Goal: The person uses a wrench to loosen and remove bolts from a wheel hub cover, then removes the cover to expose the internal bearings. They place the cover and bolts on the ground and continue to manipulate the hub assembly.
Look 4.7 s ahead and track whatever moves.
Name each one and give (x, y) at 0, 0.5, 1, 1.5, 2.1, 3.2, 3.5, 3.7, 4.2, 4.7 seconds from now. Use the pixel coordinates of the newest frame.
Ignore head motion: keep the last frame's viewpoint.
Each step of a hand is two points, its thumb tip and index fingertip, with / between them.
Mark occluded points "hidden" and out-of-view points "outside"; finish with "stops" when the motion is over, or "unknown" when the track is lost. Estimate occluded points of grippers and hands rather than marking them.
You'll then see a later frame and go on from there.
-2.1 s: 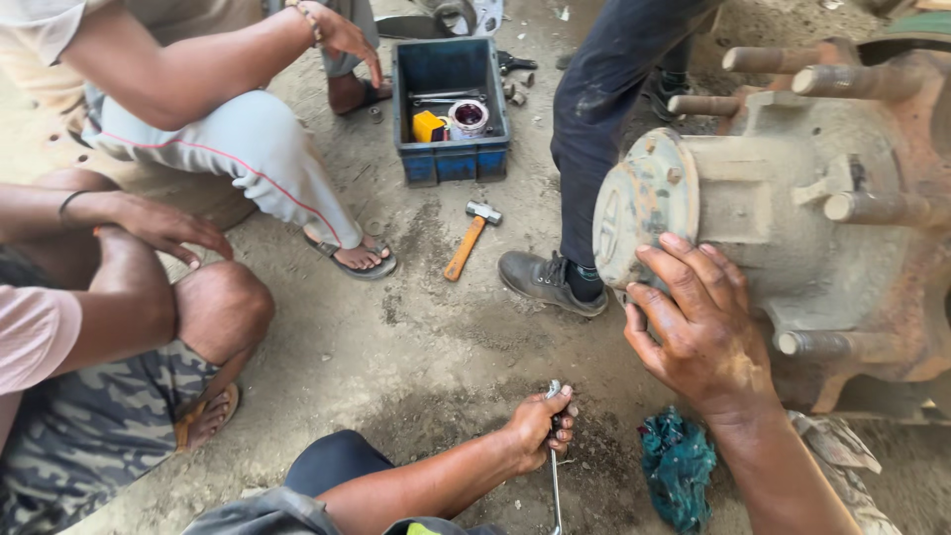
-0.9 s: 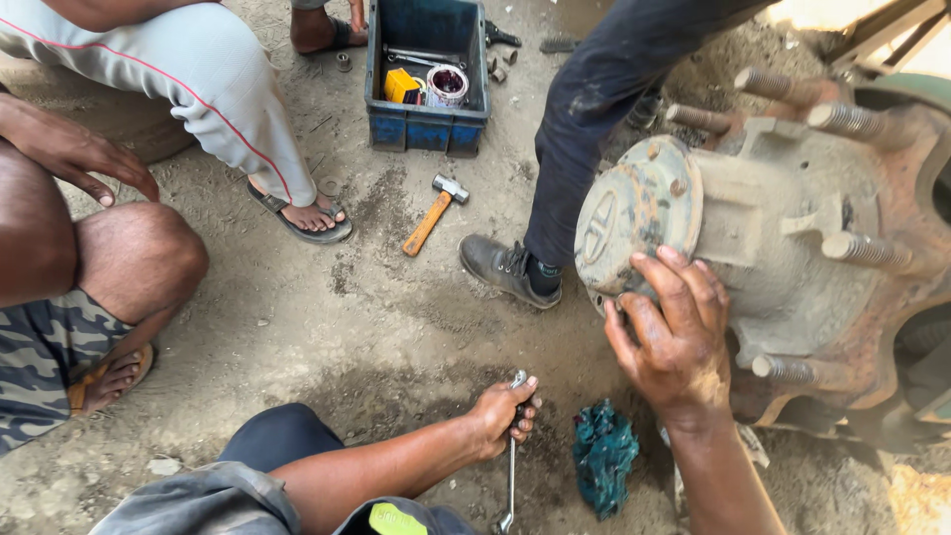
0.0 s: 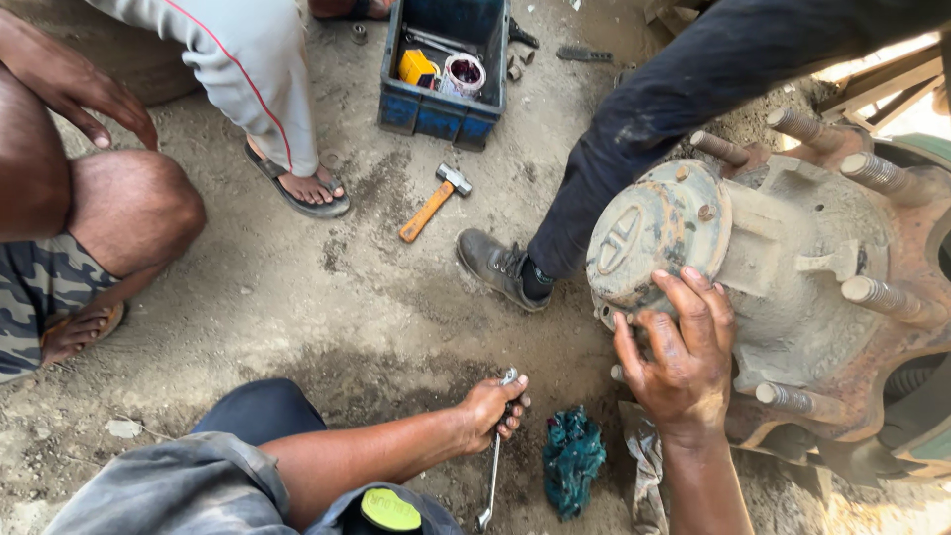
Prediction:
silver ring wrench: (496, 449) (504, 457) (508, 455) (513, 458) (516, 462) (516, 458) (525, 444) (533, 431) stops
handful of dark bolts: (508, 410) (515, 423) (518, 421) (524, 422) (527, 426) (527, 422) (532, 412) (535, 391) (542, 400) (544, 402)
hub cover bolt: (630, 318) (637, 327) (638, 326) (643, 330) (644, 334) (646, 341) (608, 364) hidden hidden hidden
left hand: (525, 377)/(521, 401) (531, 387)/(527, 411) (534, 388)/(531, 411) (539, 390)/(535, 413) (542, 394)/(541, 419) (540, 389)/(540, 413) (543, 372)/(548, 398) (533, 356)/(544, 380) (540, 365)/(556, 388) (547, 366)/(552, 386)
right hand: (620, 318)/(639, 318) (627, 324)/(648, 327) (629, 321)/(650, 325) (636, 325)/(659, 333) (628, 343)/(649, 334) (633, 347)/(658, 344) (587, 364)/(616, 356) (530, 398)/(543, 384) (538, 407)/(546, 382) (538, 405)/(556, 388)

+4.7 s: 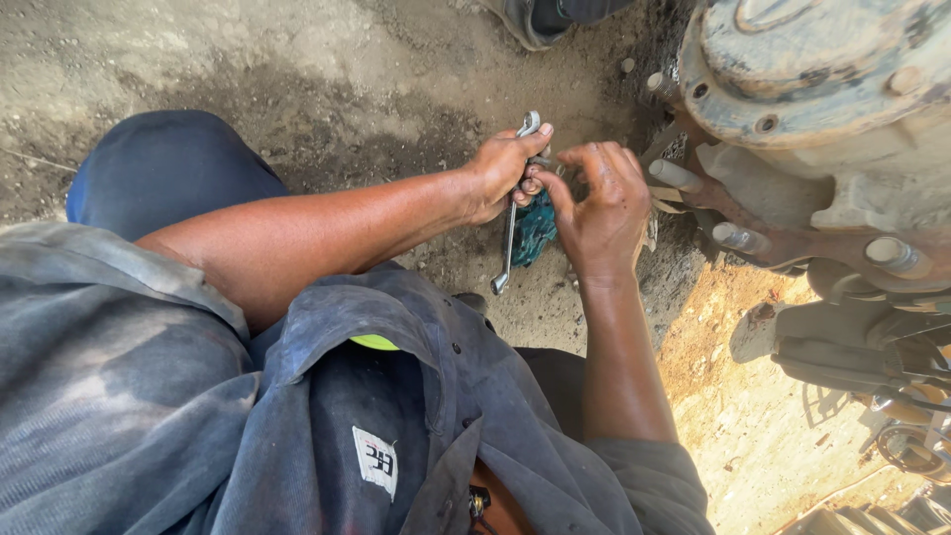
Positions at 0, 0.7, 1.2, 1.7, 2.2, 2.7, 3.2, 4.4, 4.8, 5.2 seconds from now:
silver ring wrench: (514, 204) (523, 201) (521, 196) (532, 202) (523, 204) (524, 204) (535, 147) (509, 179) (509, 178) (486, 204)
handful of dark bolts: (530, 169) (541, 159) (546, 165) (551, 172) (546, 172) (550, 167) hidden (519, 165) (521, 163) (500, 170)
hub cover bolt: (905, 80) (905, 80) (905, 80) (905, 80) (931, 85) (945, 78) hidden hidden hidden hidden
left hand: (547, 127)/(545, 153) (567, 125)/(561, 143) (577, 125)/(569, 148) (577, 128)/(560, 157) (571, 136)/(556, 162) (570, 138)/(558, 163) (570, 129)/(553, 151) (548, 134)/(532, 159) (547, 135)/(532, 160) (528, 134)/(512, 163)
right hand: (533, 179)/(562, 163) (569, 161)/(583, 149) (553, 161)/(564, 152) outside (891, 101)/(943, 68) (909, 97)/outside unknown

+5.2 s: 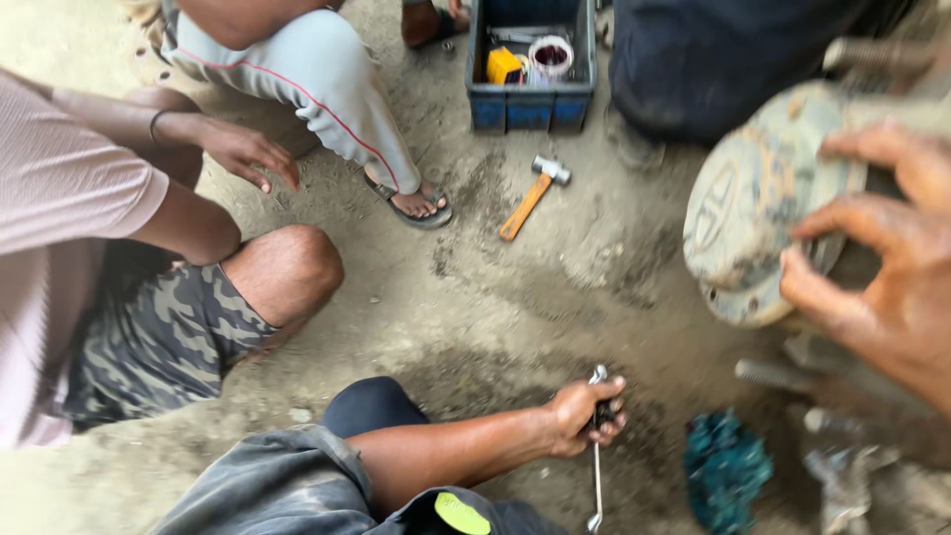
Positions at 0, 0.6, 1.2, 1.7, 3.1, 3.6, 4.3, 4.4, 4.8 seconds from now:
silver ring wrench: (596, 449) (595, 450) (605, 432) (622, 395) (620, 422) (621, 426) (620, 429) (621, 430) (607, 451)
handful of dark bolts: (603, 413) (601, 415) (612, 408) (627, 395) (627, 404) (626, 405) (628, 405) (629, 406) (613, 410)
hub cover bolt: hidden (781, 249) hidden hidden (813, 237) (812, 238) (816, 238) (813, 238) hidden
left hand: (623, 377)/(612, 405) (614, 384)/(608, 405) (628, 376)/(621, 403) (640, 367)/(631, 390) (643, 374)/(636, 397) (641, 375)/(636, 398) (643, 375)/(636, 400) (643, 376)/(636, 399) (629, 385)/(643, 396)
right hand: (787, 263)/(814, 235) (763, 278)/(798, 235) (777, 249)/(824, 237) (794, 253)/(815, 220) (796, 266)/(823, 220) (800, 258)/(823, 219) (803, 251)/(827, 216) (804, 253)/(821, 215) (783, 277)/(816, 230)

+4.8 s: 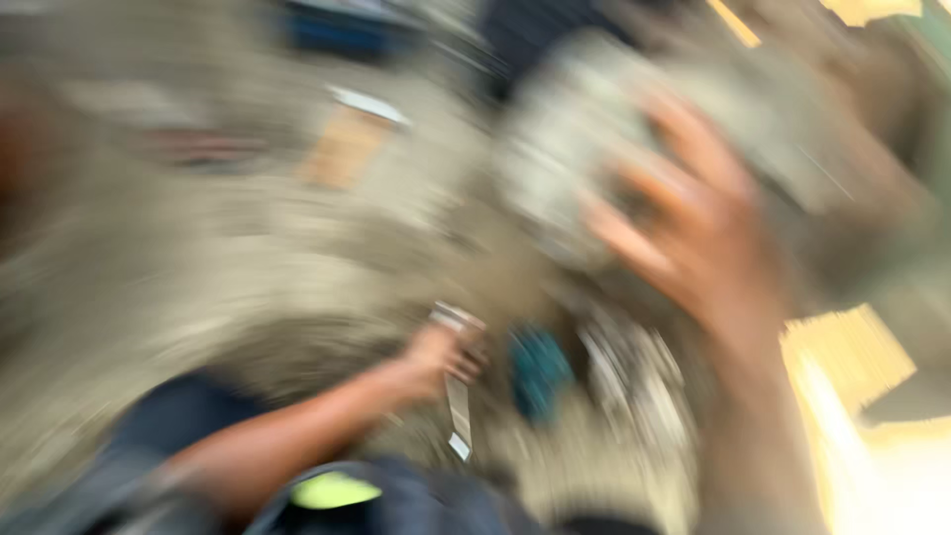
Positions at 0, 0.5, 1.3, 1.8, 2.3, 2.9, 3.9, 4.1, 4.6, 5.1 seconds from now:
silver ring wrench: (455, 383) (439, 383) (449, 391) (457, 390) (462, 392) (473, 387) (477, 390) (478, 391) (479, 345) (486, 346)
handful of dark bolts: (457, 346) (438, 357) (451, 355) (462, 355) (466, 357) hidden (481, 350) (482, 350) (474, 318) (468, 312)
hub cover bolt: hidden hidden (605, 197) (601, 194) (584, 203) hidden hidden hidden hidden hidden
rusty hub cover bolt: (623, 103) (623, 103) (623, 103) (623, 103) (623, 103) (623, 103) (643, 79) (647, 80) (588, 102) (588, 102)
left hand: (468, 321)/(480, 327) (459, 322)/(453, 340) (459, 323)/(457, 344) (470, 322)/(466, 346) (475, 321)/(471, 348) (467, 312)/(491, 320) (488, 314)/(484, 342) (489, 314)/(485, 343) (471, 265)/(483, 304) (464, 263)/(484, 294)

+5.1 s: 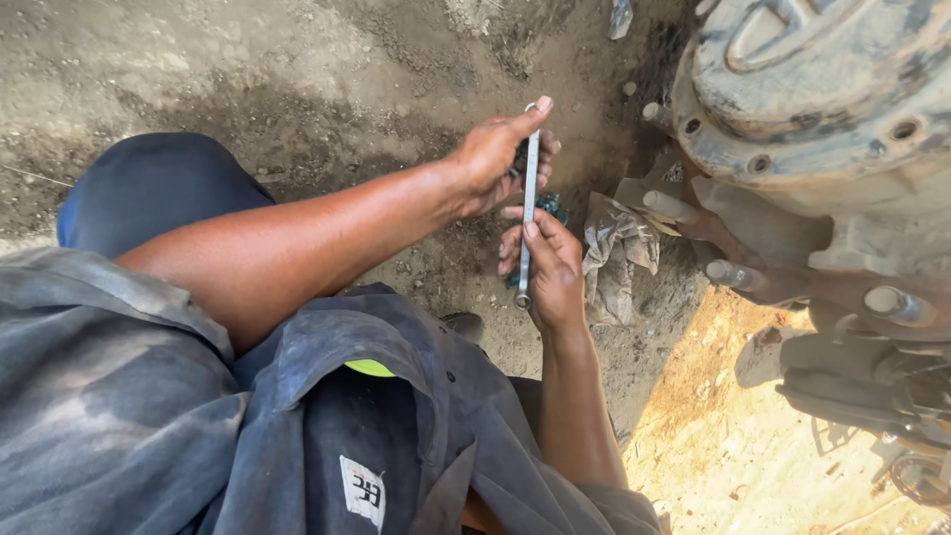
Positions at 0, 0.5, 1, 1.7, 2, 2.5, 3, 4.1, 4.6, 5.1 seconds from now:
silver ring wrench: (529, 205) (571, 239) outside outside outside outside outside (515, 191) stops
handful of dark bolts: (522, 160) (528, 187) (520, 182) (524, 194) (530, 191) (525, 195) (525, 188) (542, 172) (541, 177) (539, 185)
left hand: (540, 101)/(546, 146) (542, 131)/(535, 178) (536, 129)/(526, 177) (543, 144)/(526, 188) (542, 146)/(526, 190) (542, 155)/(526, 194) (554, 136)/(531, 181) (565, 134)/(565, 164) (564, 142)/(562, 172) (562, 152)/(559, 183)
right hand: (528, 224)/(508, 212) (566, 227)/(555, 219) outside/(920, 242) outside outside outside outside (947, 37)/outside (949, 40)/outside outside

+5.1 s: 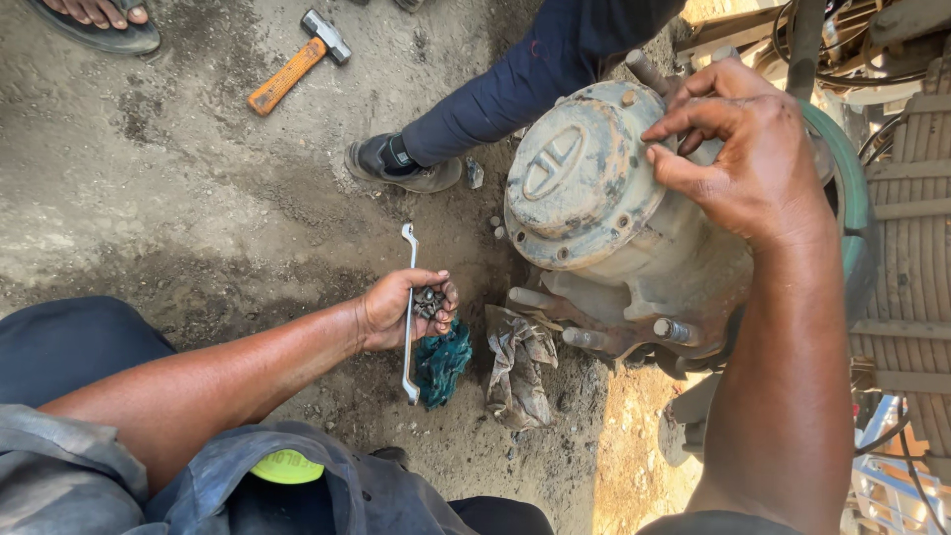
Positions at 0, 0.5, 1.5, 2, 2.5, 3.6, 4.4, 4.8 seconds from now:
silver ring wrench: (409, 314) (408, 319) (400, 333) stops
handful of dark bolts: (429, 302) (427, 308) (419, 318) (418, 321) stops
left hand: (444, 273)/(446, 297) (442, 278)/(443, 300) (435, 289)/(434, 314) (435, 290)/(432, 317) stops
right hand: (649, 157)/(655, 134) (656, 159)/(651, 132) (635, 173)/(646, 137) stops

